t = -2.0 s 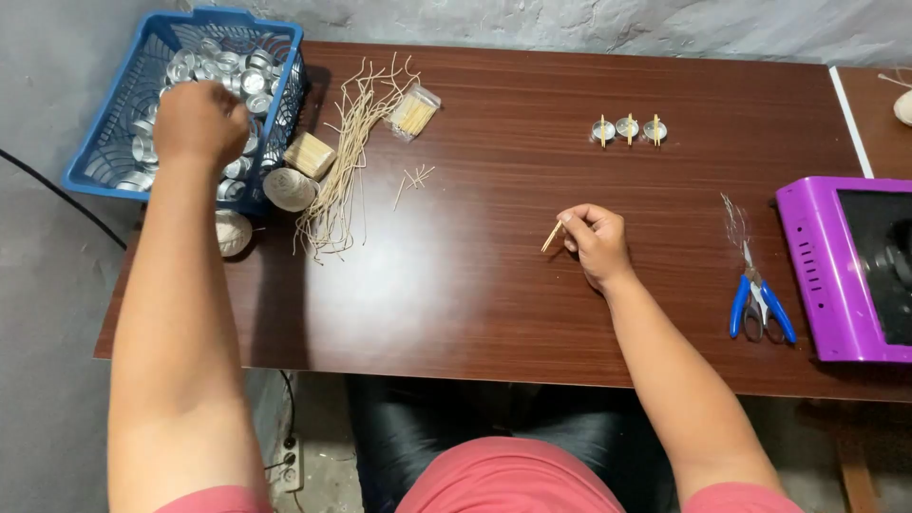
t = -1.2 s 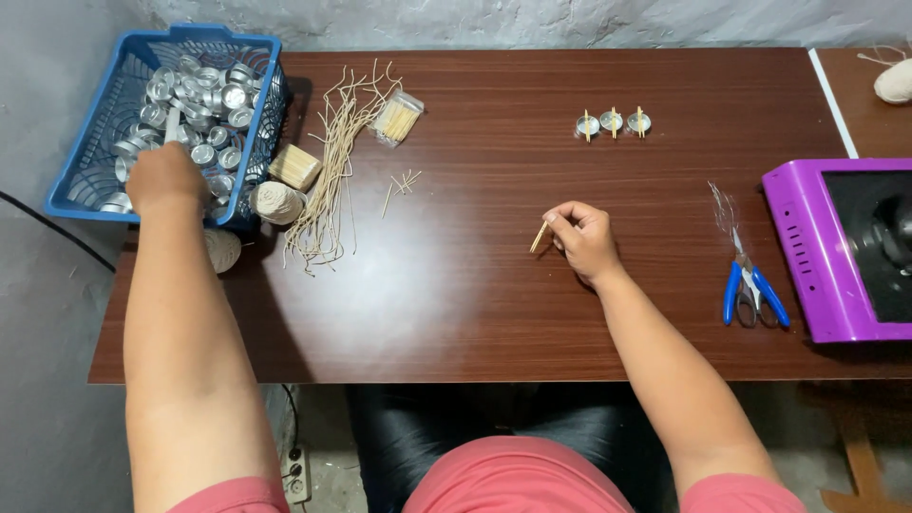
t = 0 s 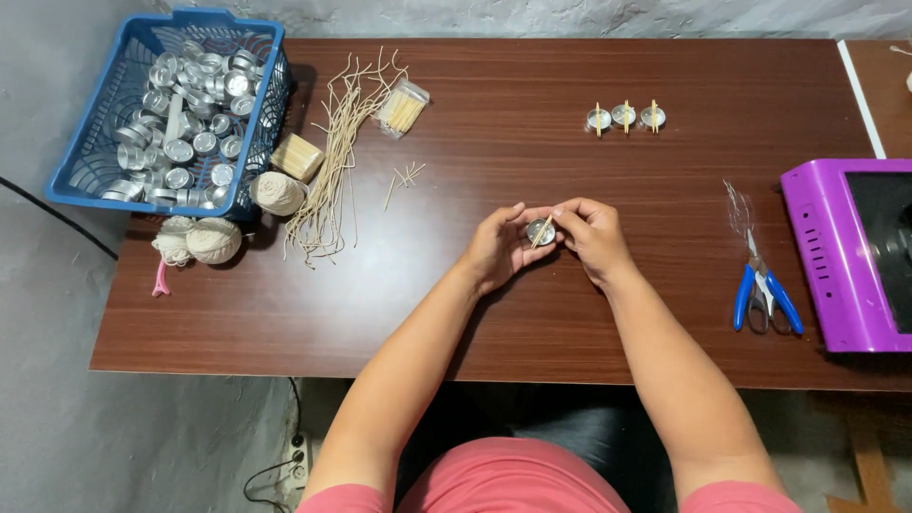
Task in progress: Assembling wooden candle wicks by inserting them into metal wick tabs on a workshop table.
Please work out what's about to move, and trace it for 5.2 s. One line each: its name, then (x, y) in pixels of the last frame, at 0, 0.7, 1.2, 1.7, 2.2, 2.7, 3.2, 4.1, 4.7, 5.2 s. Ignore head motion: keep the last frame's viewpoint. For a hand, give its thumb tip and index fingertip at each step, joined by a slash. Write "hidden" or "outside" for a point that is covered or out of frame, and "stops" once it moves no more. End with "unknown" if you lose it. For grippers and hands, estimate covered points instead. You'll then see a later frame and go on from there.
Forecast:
wooden stick holder with wick: (543, 229) (546, 227) (543, 230) (532, 218) (538, 213) (581, 134) (574, 133) (568, 133) (561, 119) (563, 122)
small metal tealight cup: (540, 232) (541, 234) (542, 235) (531, 223) (537, 220) (577, 140) (567, 136) (561, 136) (560, 125) (564, 126)
left hand: (522, 203)/(555, 210) (540, 244)/(556, 213) (531, 224)/(549, 211) (518, 221)/(530, 201) (519, 215)/(528, 197) (515, 214)/(518, 191) (524, 216)/(526, 193) (557, 155)/(543, 102) (569, 137)/(549, 95) (569, 141)/(551, 95)
right hand: (555, 213)/(551, 215) (552, 214)/(548, 213) (553, 213)/(548, 210) (537, 241)/(538, 206) (536, 236)/(543, 206) (577, 157)/(585, 135) (574, 153)/(584, 135) (561, 178)/(569, 180) (564, 174)/(570, 177) (599, 165)/(603, 158)

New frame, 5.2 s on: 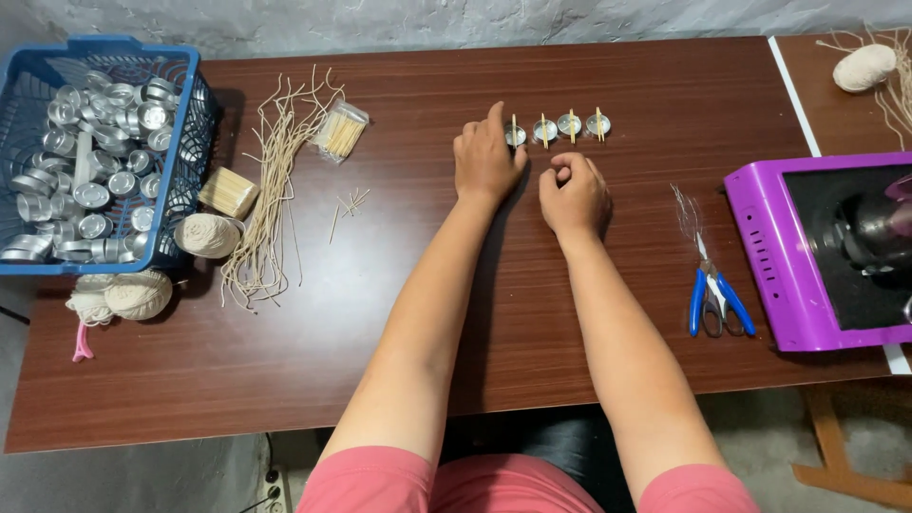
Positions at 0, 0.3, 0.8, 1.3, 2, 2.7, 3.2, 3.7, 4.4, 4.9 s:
left hand: (522, 150)/(498, 105) (524, 150)/(498, 105) (525, 143)/(502, 100) (525, 144)/(498, 102) (519, 150)/(490, 103) (507, 182)/(479, 126) (322, 216)/(319, 210) (330, 212)/(327, 216) (337, 205)/(332, 207) (327, 201)/(325, 200)
right hand: (552, 176)/(556, 167) (552, 175)/(553, 150) (548, 176)/(550, 147) (547, 178)/(549, 147) (608, 166)/(607, 144) (605, 166)/(612, 167) (593, 183)/(599, 180) (525, 233)/(534, 233) stops

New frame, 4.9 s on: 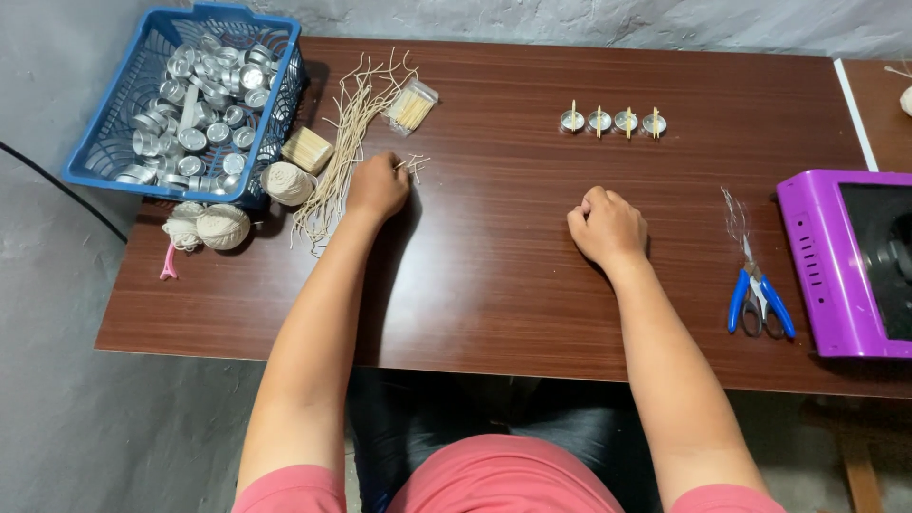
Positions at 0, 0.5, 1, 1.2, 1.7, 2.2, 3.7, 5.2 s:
short wick piece: (402, 165) (404, 152) (406, 138) (439, 153) (480, 196) (519, 229) (526, 218) (525, 218)
left hand: (401, 170)/(398, 170) (402, 170)/(397, 166) (407, 144)/(397, 137) (439, 161)/(434, 141) (478, 203)/(481, 198) (510, 232)/(509, 212) (400, 138)/(395, 144) (390, 192)/(387, 190)
right hand: (580, 213)/(588, 215) (580, 213)/(589, 216) (580, 214)/(589, 217) (576, 213)/(586, 215) (544, 215)/(541, 194) (526, 223)/(524, 221) (535, 209)/(532, 211) (534, 208)/(532, 210)

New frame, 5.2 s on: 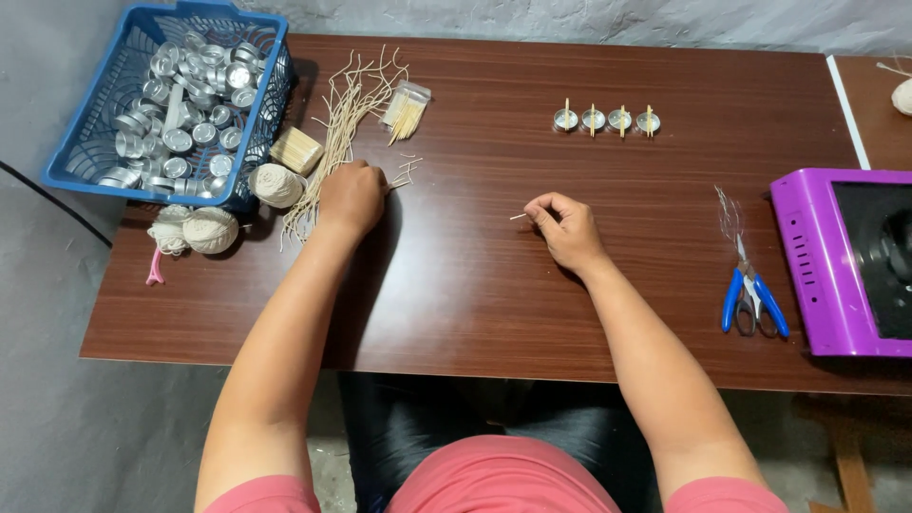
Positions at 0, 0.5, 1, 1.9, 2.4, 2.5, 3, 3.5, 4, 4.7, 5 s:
short wick piece: (519, 217) (531, 206) (534, 206) (525, 229) stops
wooden toothpick: (396, 185) (488, 195) (511, 217) (521, 225) stops
wooden toothpick: (395, 181) (497, 197) (520, 221) (528, 228) stops
left hand: (382, 190)/(379, 189) (487, 213)/(494, 193) (509, 231)/(519, 232) (520, 234)/(528, 240) (524, 243)/(527, 258) (525, 241)/(529, 257) (523, 239)/(526, 239) stops
right hand: (528, 207)/(525, 209) (541, 205)/(541, 195) (547, 202)/(542, 197) (523, 234)/(523, 224) (521, 237)/(521, 233) (521, 235)/(520, 233) (525, 232)/(522, 223) (521, 235)/(518, 232) (519, 240)/(518, 236) stops

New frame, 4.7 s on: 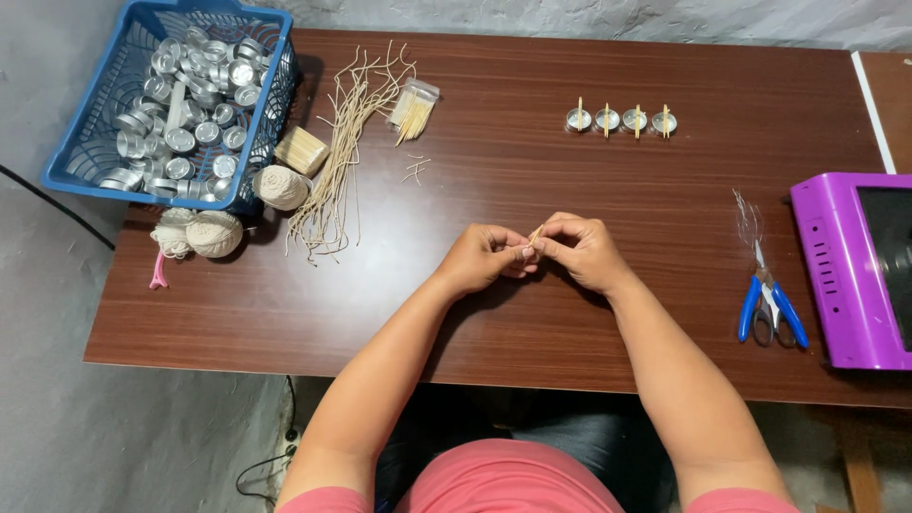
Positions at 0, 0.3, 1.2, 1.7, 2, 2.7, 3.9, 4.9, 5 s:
right hand: (530, 244)/(532, 244) (529, 243)/(532, 245) (534, 252)/(526, 247) (535, 238)/(532, 238) (537, 237)/(535, 237) (538, 235)/(534, 238) (540, 230)/(534, 229) (785, 204)/(786, 205) (782, 219)/(804, 221)

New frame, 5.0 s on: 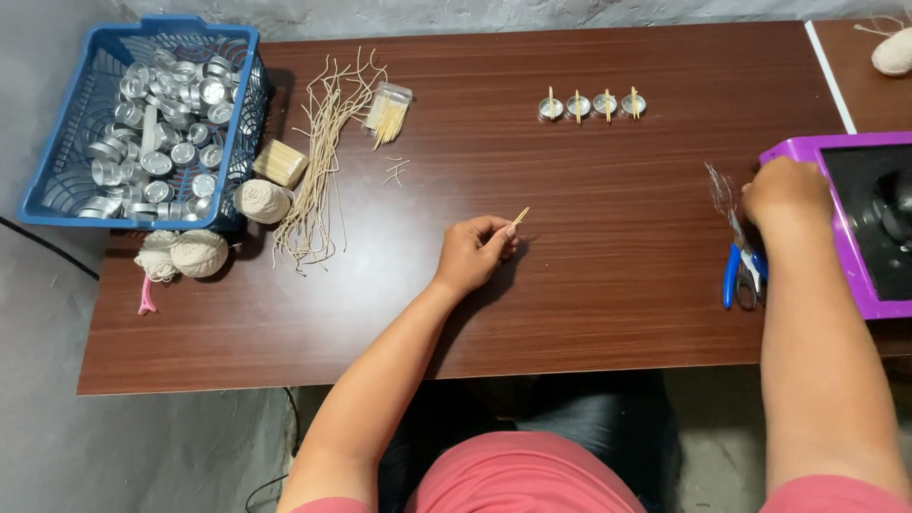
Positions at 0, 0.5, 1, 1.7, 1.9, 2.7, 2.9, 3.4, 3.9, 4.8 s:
wooden toothpick: (522, 218) (519, 219) (511, 211) (520, 230) (520, 231) (513, 227) (513, 227) (514, 227) (516, 236) (517, 237)
thin metal wire piece: hidden hidden (613, 176) (517, 233) (515, 234) (512, 233) (511, 234) (513, 231) stops
right hand: (749, 187)/(771, 188) (740, 195)/(742, 182) (624, 177)/(615, 170) (518, 232)/(509, 222) (517, 240)/(506, 223) (516, 238)/(511, 238) (511, 246)/(514, 236) (513, 236)/(510, 219) (513, 240)/(508, 235) (512, 234)/(509, 232)

